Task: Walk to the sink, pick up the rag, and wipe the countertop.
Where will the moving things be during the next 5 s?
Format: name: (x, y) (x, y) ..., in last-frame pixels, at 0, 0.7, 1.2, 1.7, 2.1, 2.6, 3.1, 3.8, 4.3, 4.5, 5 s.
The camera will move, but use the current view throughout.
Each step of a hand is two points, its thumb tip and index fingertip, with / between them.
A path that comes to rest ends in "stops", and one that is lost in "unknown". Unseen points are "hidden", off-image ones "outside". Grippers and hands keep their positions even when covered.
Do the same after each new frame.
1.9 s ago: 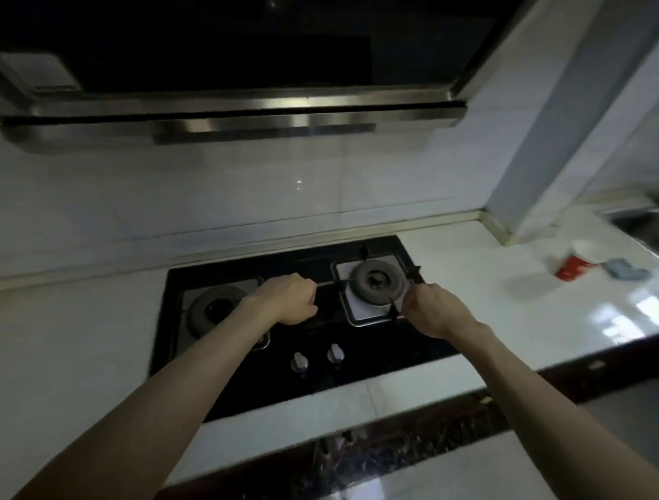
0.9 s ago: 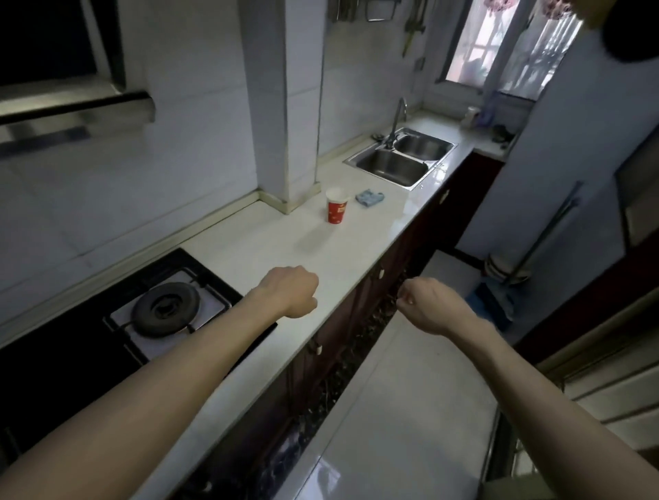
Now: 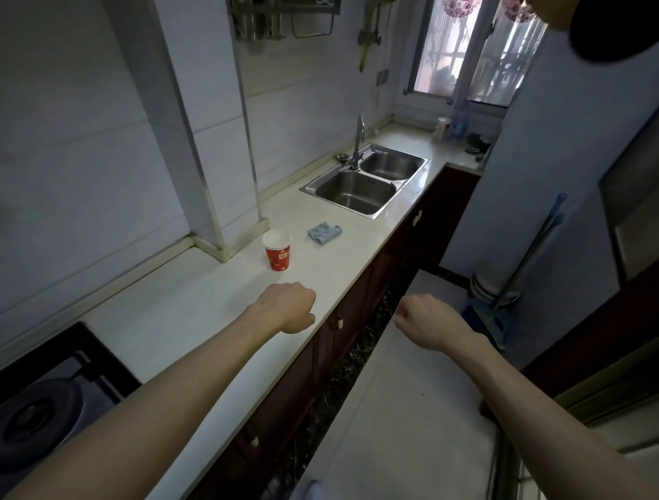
red paper cup: (277, 250) (277, 250) (277, 250) (277, 250) (278, 249) (279, 245) (283, 194) (273, 188) stops
left hand: (312, 310)/(303, 307) (308, 248)/(300, 250) (304, 247)/(298, 252) (274, 247)/(263, 248) (275, 241)/(260, 241) (276, 240)/(282, 239) (287, 187)/(284, 185) (282, 180)/(284, 174) (297, 212)/(296, 216) (320, 238)/(316, 242) (355, 259)/(342, 259)
right hand: (402, 313)/(413, 325) (374, 237)/(383, 243) (344, 221)/(350, 225) (294, 236)/(285, 220) (282, 248)/(276, 221) (279, 243)/(275, 222) (287, 191)/(280, 173) (280, 191)/(272, 172) (307, 192)/(300, 187) (320, 216)/(311, 218) (331, 239)/(315, 229)

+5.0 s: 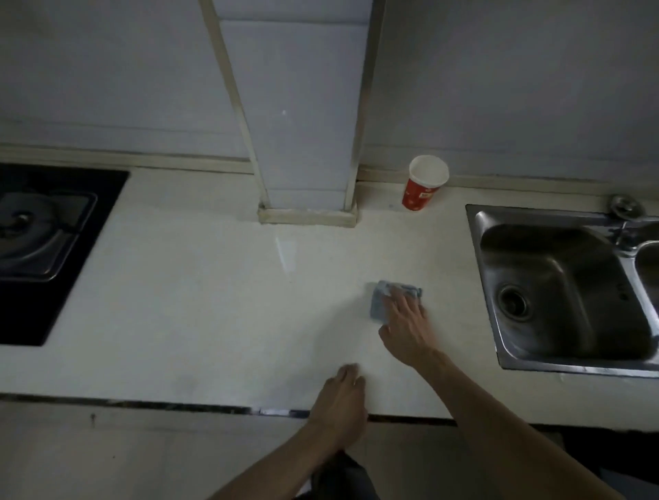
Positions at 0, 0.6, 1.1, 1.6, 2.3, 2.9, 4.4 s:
folded blue-grey rag: (395, 300) (406, 354) (435, 394) (446, 382) (457, 263) (449, 197) (418, 384)
left hand: (358, 401)/(357, 371) (359, 431)/(364, 394) (362, 438)/(369, 397) (405, 435)/(407, 393) (424, 327)/(409, 297) (425, 326)/(407, 294) (366, 397)/(365, 360)
right hand: (383, 327)/(386, 291) (393, 408)/(394, 357) (421, 457)/(425, 399) (433, 439)/(439, 385) (442, 290)/(451, 260) (432, 213)/(438, 190) (402, 441)/(407, 385)

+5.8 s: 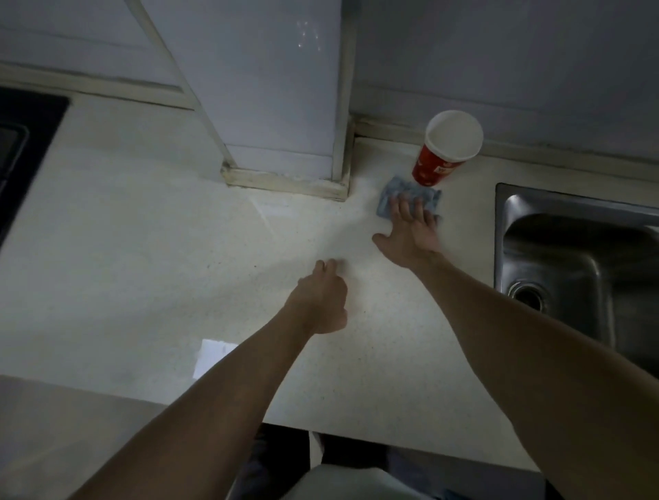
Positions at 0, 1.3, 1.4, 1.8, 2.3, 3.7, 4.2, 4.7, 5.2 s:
folded blue-grey rag: (409, 199) (378, 174) (374, 191) (363, 262) (337, 390) (316, 214) (229, 202) (298, 224) (250, 242)
left hand: (339, 305)/(328, 294) (334, 318)/(329, 277) (335, 318)/(328, 279) (308, 344)/(318, 319) (246, 434)/(256, 405) (225, 335)/(246, 313) (220, 336)/(247, 317) (213, 338)/(246, 315) (187, 383)/(217, 347)
right hand: (375, 234)/(396, 191) (352, 213)/(360, 169) (352, 234)/(359, 185) (342, 309)/(349, 258) (311, 440)/(324, 382) (288, 243)/(305, 203) (200, 239)/(216, 195) (279, 256)/(288, 218) (213, 273)/(240, 231)

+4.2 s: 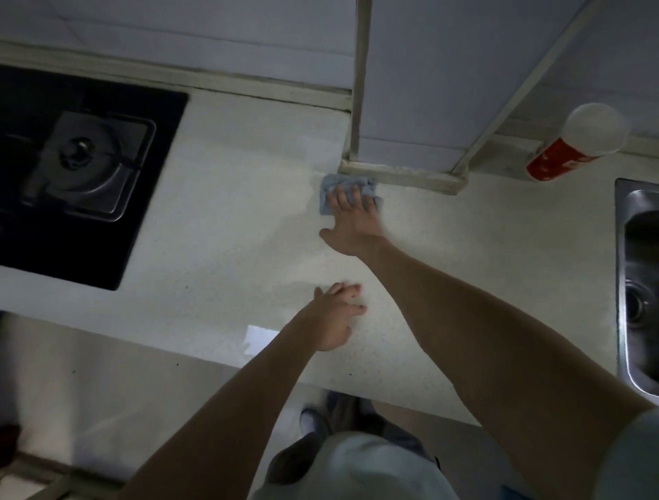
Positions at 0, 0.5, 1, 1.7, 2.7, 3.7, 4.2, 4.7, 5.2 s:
folded blue-grey rag: (348, 194) (418, 216) (375, 233) (383, 372) (324, 250) (323, 118) (307, 166) (278, 321) (205, 345)
left hand: (345, 321)/(365, 305) (338, 323)/(365, 303) (323, 364)/(344, 331) (238, 401)/(256, 365) (237, 326)/(250, 293) (267, 255)/(276, 230) (253, 265)/(265, 248) (181, 380)/(198, 356) (146, 385)/(162, 366)
right hand: (321, 229)/(333, 187) (398, 247)/(406, 210) (339, 262)/(361, 222) (343, 392)/(374, 357) (301, 283)/(316, 242) (298, 138)/(314, 109) (282, 200)/(295, 160) (251, 358)/(271, 312) (172, 382)/(195, 334)

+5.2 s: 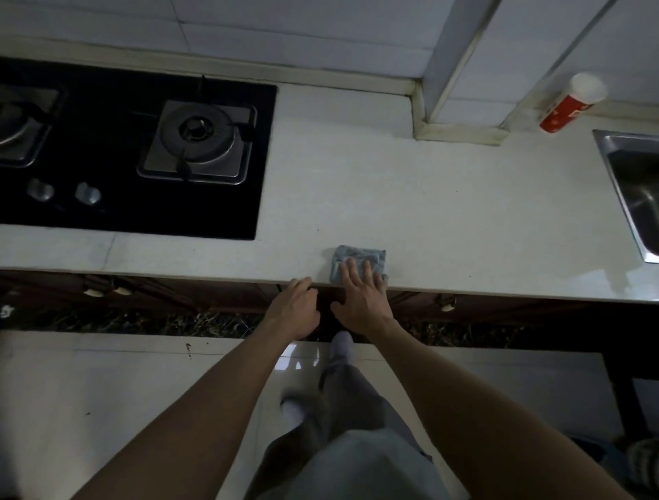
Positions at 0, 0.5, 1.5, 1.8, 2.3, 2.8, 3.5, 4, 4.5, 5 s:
folded blue-grey rag: (358, 264) (356, 225) (371, 116) (371, 95) (325, 89) (303, 91) (310, 108) (291, 139) (277, 233) (313, 264)
left hand: (314, 305)/(314, 295) (316, 270)/(314, 271) (320, 177)/(318, 161) (320, 176)/(318, 163) (320, 177)/(316, 160) (318, 177)/(316, 160) (300, 208)/(297, 195) (300, 224)/(298, 216) (230, 305)/(243, 295) (245, 292)/(252, 278)
right hand: (334, 301)/(344, 260) (338, 256)/(344, 221) (354, 138)/(362, 114) (355, 112)/(362, 94) (300, 106)/(318, 84) (295, 116)/(294, 91) (281, 126)/(300, 104) (269, 168)/(277, 142) (250, 274)/(263, 233) (293, 301)/(304, 260)

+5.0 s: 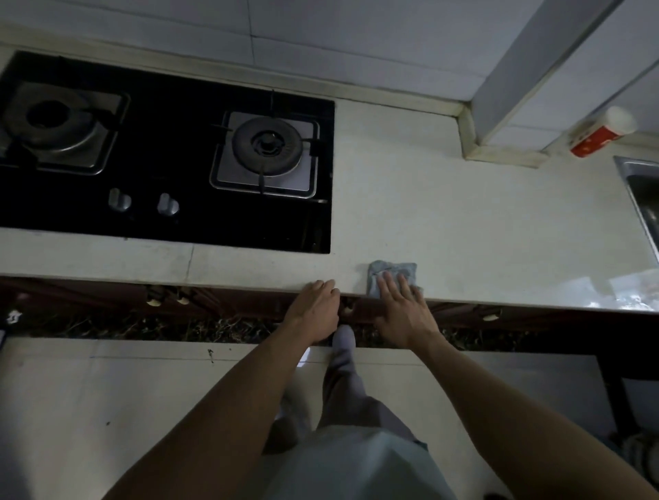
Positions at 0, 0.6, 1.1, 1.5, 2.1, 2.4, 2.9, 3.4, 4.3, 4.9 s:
folded blue-grey rag: (392, 278) (410, 254) (382, 151) (365, 112) (355, 133) (354, 173) (362, 248) (438, 269) (396, 132) (433, 133)
left hand: (334, 305)/(336, 292) (371, 272)/(380, 244) (369, 229)/(367, 203) (368, 224)/(359, 202) (369, 216)/(364, 201) (362, 260)/(360, 245) (344, 289)/(341, 278) (394, 278)/(398, 257) (410, 225)/(411, 213) (403, 224)/(408, 217)
right hand: (375, 314)/(381, 274) (387, 286)/(399, 250) (372, 177)/(371, 149) (353, 135)/(353, 110) (344, 163)/(340, 131) (343, 208)/(339, 172) (360, 288)/(350, 248) (418, 294)/(427, 264) (390, 154)/(384, 129) (424, 153)/(421, 133)

